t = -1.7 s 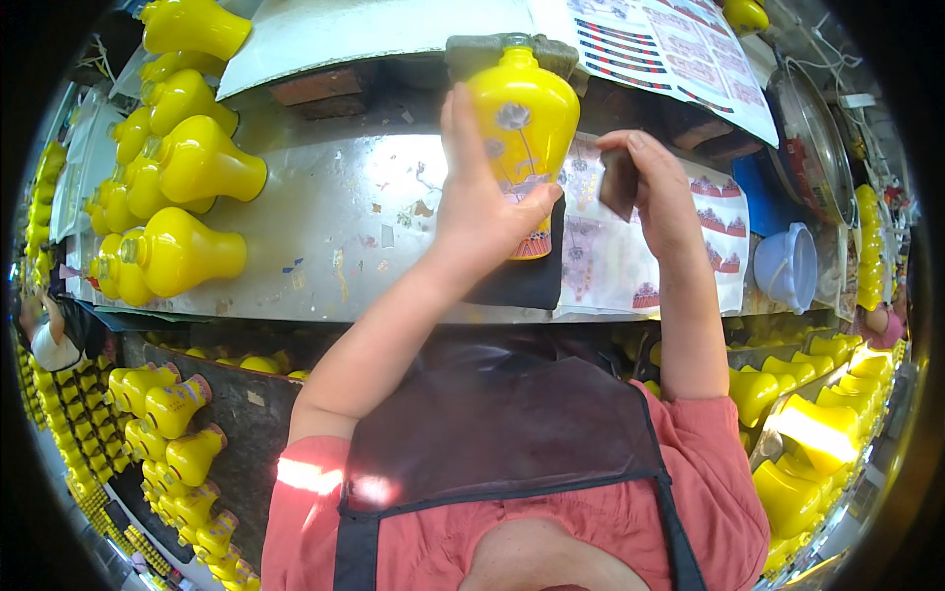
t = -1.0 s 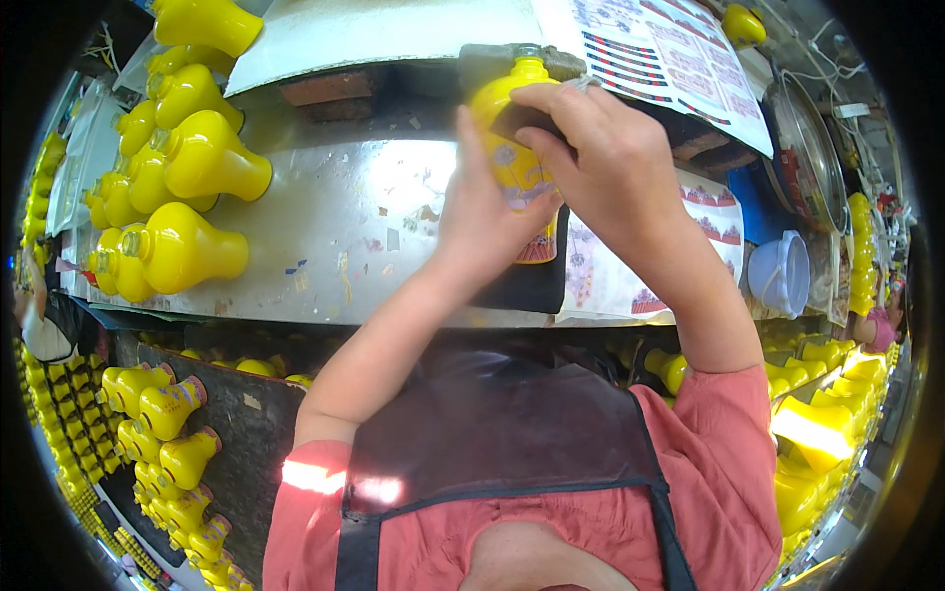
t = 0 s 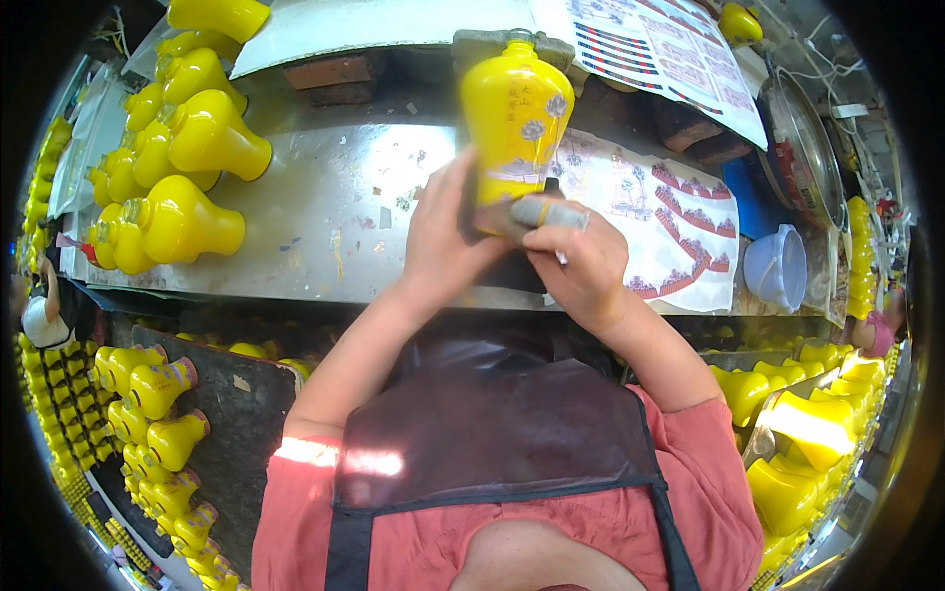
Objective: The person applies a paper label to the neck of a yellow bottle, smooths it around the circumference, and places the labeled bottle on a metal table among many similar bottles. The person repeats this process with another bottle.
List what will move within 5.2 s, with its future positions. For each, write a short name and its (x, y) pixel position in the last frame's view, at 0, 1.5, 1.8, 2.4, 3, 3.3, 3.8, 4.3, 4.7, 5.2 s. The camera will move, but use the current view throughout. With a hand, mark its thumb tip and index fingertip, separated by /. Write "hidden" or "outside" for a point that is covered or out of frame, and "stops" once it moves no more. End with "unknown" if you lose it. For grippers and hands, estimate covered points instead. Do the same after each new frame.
yellow bottle with floral decals: (515, 130) (517, 139) (521, 145) (519, 142) (492, 135) (502, 136) (503, 140) (512, 140) (524, 127) (519, 130)
brown scraper card: (499, 219) (533, 54) (533, 42) (577, 83) (567, 88) (630, 149) (635, 141) (647, 155) (647, 156) (650, 119)
narrow black and red label strip: (620, 80) (620, 80) (620, 80) (620, 80) (620, 80) (620, 80) (620, 80) (617, 81) (621, 80) (565, 23)
left hand: (509, 230)/(470, 145) (534, 126)/(475, 71) (530, 82)/(501, 66) (488, 60)/(497, 62) (420, 74)/(478, 80) (482, 111)/(463, 84) (522, 148)/(454, 84) (528, 137)/(464, 79) (532, 122)/(480, 40) (521, 33)/(522, 54)
right hand: (531, 223)/(534, 226) (538, 42)/(539, 25) (531, 35)/(531, 22) (565, 92)/(566, 65) (583, 91)/(591, 71) (634, 96)/(625, 102) (644, 85)/(633, 106) (647, 92)/(633, 112) (649, 100)/(636, 110) (607, 28)/(588, 44)

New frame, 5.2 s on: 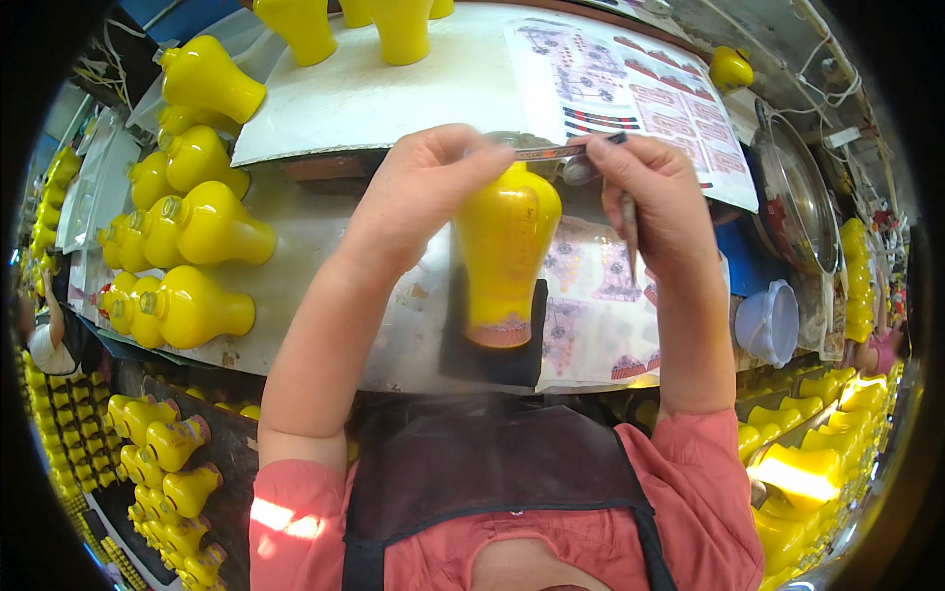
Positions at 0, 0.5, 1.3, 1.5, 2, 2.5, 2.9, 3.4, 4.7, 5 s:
yellow bottle with floral decals: (506, 244) (506, 244) (515, 286) (514, 292) (516, 294) (519, 291) (515, 290) (519, 301) (524, 311) (518, 320)
brown scraper card: (631, 236) (572, 243) (599, 319) (606, 314) (610, 313) (624, 309) (610, 316) (617, 338) (614, 365) (603, 371)
narrow black and red label strip: (546, 151) (512, 171) (531, 247) (531, 253) (525, 254) (533, 253) (525, 250) (526, 273) (525, 313) (524, 315)
left hand: (505, 149)/(507, 167) (492, 161)/(482, 170) (492, 222)/(497, 210) (493, 228)/(498, 215) (495, 231)/(498, 220) (496, 226)/(498, 218) (495, 224)/(486, 199) (498, 241)/(496, 187) (511, 310)/(517, 258) (514, 279)/(512, 225)
right hand: (591, 140)/(572, 155) (545, 173)/(545, 181) (560, 234)/(563, 231) (562, 229)/(557, 216) (549, 243)/(546, 217) (566, 239)/(541, 216) (547, 245)/(540, 221) (556, 266)/(549, 232) (561, 299)/(558, 247) (547, 295)/(548, 255)

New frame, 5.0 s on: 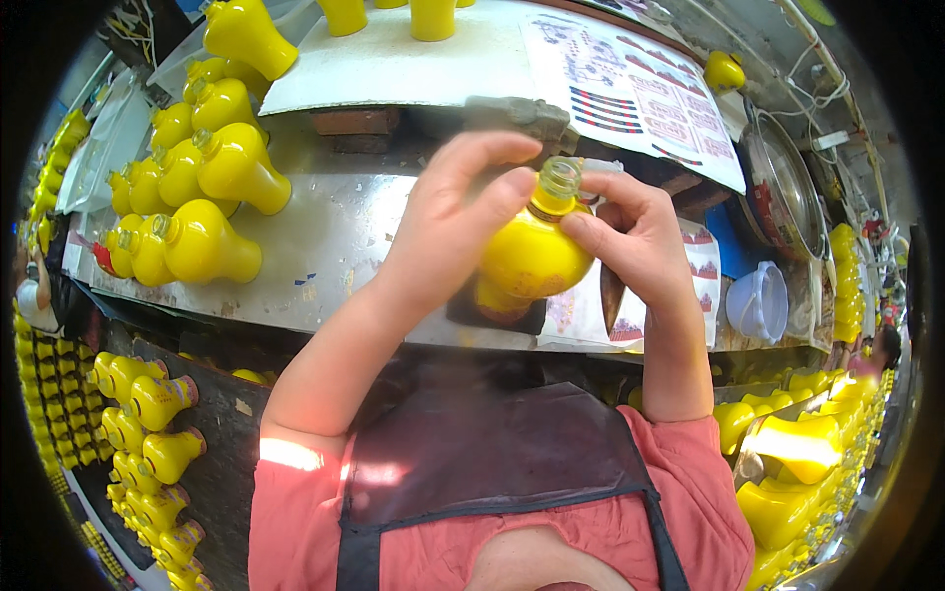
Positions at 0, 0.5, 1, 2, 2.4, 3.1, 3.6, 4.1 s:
yellow bottle with floral decals: (532, 248) (537, 242) (529, 245) (534, 244) (519, 230) (520, 223) stops
brown scraper card: (611, 295) (607, 306) (597, 292) (602, 289) (592, 257) (595, 255) (597, 253) (597, 268)
narrow black and red label strip: (546, 214) (557, 211) (553, 211) (541, 205) (520, 198) (524, 190) (526, 185) (536, 179)
left hand: (534, 195)/(530, 158) (548, 184)/(546, 161) (527, 215)/(534, 153) (533, 195)/(534, 169) (501, 196)/(526, 144) (505, 179)/(523, 132) (509, 183)/(528, 135) (518, 182)/(533, 138)
right hand: (560, 219)/(559, 190) (581, 209)/(582, 202) (581, 207)/(583, 206) (578, 212)/(575, 188) (546, 184)/(549, 162) unknown

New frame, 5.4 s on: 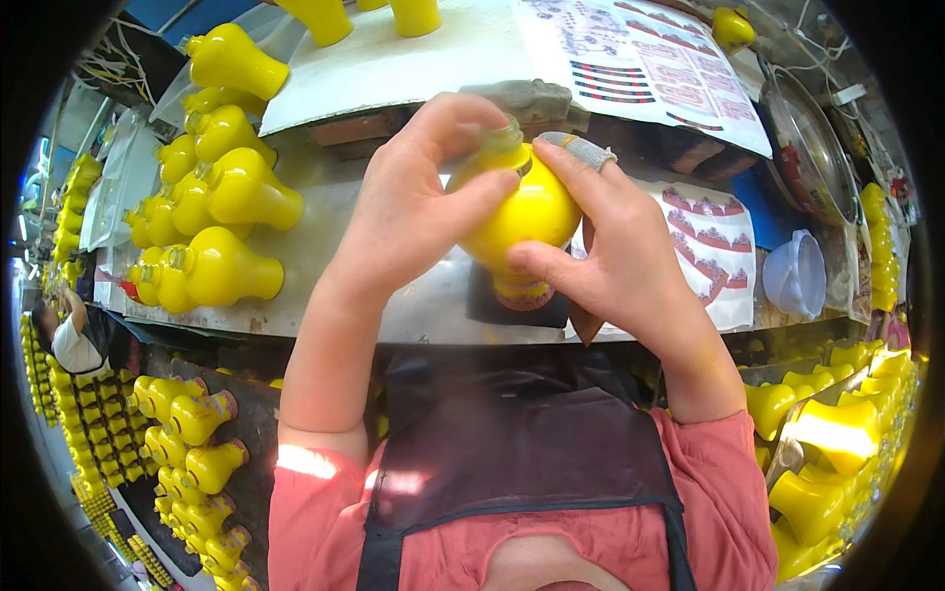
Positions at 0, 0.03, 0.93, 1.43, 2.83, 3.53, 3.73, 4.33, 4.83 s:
yellow bottle with floral decals: (515, 214) (514, 215) (520, 211) (522, 221) (526, 228) (527, 235) (538, 243) stops
brown scraper card: (585, 313) (582, 313) (596, 261) (600, 250) (615, 258) (600, 308) (613, 310) hidden hidden
narrow black and red label strip: (521, 167) (520, 167) (514, 157) (514, 164) (524, 184) (537, 189) (547, 201) hidden hidden
left hand: (501, 176)/(496, 125) (500, 175)/(494, 125) (491, 165)/(494, 110) (501, 165)/(506, 117) (497, 176)/(516, 143) (541, 161)/(523, 140) (551, 177)/(534, 155) (541, 186)/(529, 162) (537, 186)/(530, 169)
right hand: (523, 256)/(544, 143) (519, 254)/(542, 142) (545, 168)/(551, 139) (527, 148)/(545, 138) (542, 168)/(543, 159) (569, 224)/(551, 194) (590, 228)/(578, 200) (561, 273)/(542, 249) (561, 263)/(549, 240)

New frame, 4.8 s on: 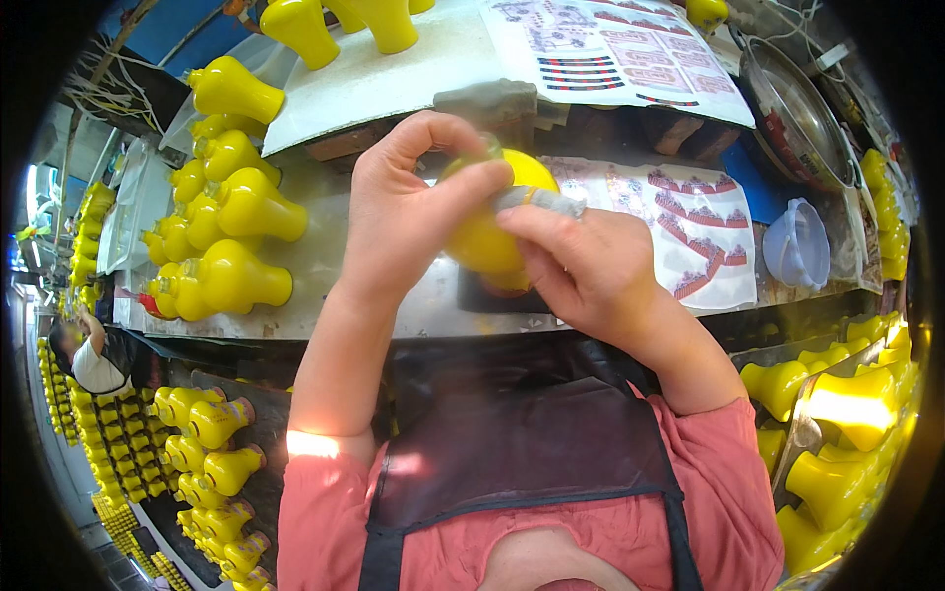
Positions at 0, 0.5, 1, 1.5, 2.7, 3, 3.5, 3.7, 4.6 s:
yellow bottle with floral decals: (499, 222) (499, 219) (498, 218) (497, 219) (506, 235) (534, 230) (566, 221) (488, 262) (233, 520)
brown scraper card: hidden hidden (584, 245) hidden (580, 269) (586, 284) hidden hidden (529, 123)
narrow black and red label strip: hidden (509, 178) (489, 174) hidden (488, 199) hidden hidden hidden hidden
left hand: (493, 173)/(485, 158) (497, 171)/(488, 150) (472, 163)/(475, 120) (483, 146)/(474, 135) (482, 178)/(475, 156) (495, 184)/(487, 165) (505, 258)/(480, 261) (391, 351)/(366, 357) (224, 511)/(230, 517)
right hand: (528, 242)/(506, 219) (537, 234)/(520, 203) (506, 163)/(502, 153) (511, 217)/(479, 196) (540, 192)/(522, 177) (549, 200)/(533, 193) (549, 180)/(512, 146) (467, 227)/(425, 191) (415, 79)/(418, 104)

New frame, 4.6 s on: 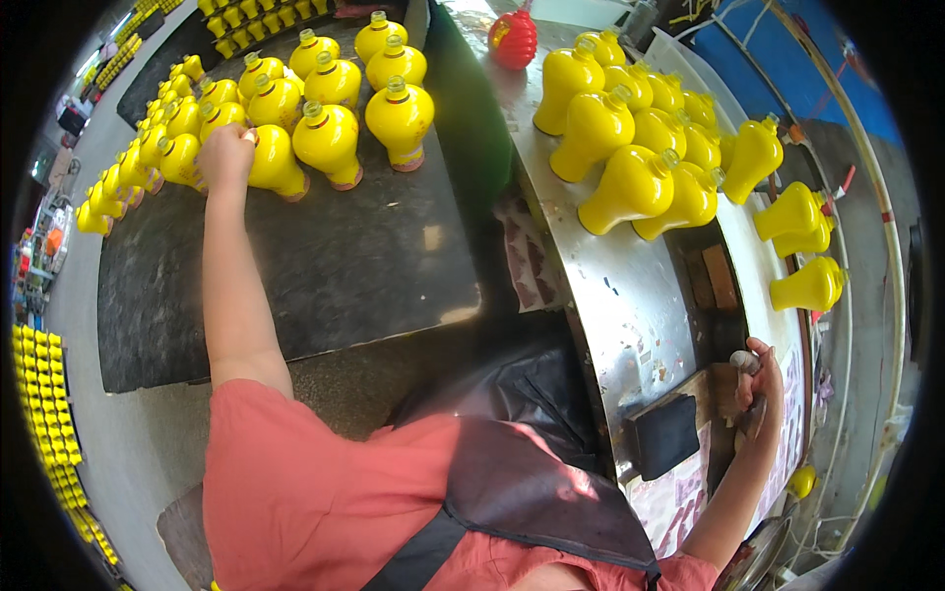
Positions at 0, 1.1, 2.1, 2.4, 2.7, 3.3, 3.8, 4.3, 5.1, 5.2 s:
yellow bottle with floral decals: (272, 163) (258, 161) hidden hidden hidden (306, 179) stops
brown scraper card: (750, 421) (711, 467) (673, 521) (664, 522) (667, 502) (667, 464) (660, 464) (635, 506) (593, 561) (604, 558)
plain yellow bottle: (753, 157) (753, 157) (718, 131) (763, 166) (776, 324) (706, 407) (707, 410) (710, 404) (735, 424) (737, 425)
left hand: (251, 131)/(241, 140) (233, 138)/(225, 127) (751, 100)/(742, 87) (796, 143)/(796, 134) (830, 288)/(840, 285) (706, 423)/(726, 375) (707, 430)/(719, 391) (684, 428)/(708, 376) (687, 439)/(723, 410) (683, 463)/(718, 451)
right hand: (774, 344)/(751, 338) (735, 415)/(716, 412) (690, 477)/(677, 475) (688, 473)/(674, 471) (700, 457)/(693, 449) (705, 432)/(720, 431) (692, 439)/(717, 437) (654, 488)/(661, 482) (626, 541)/(628, 541) (642, 538)/(637, 537)

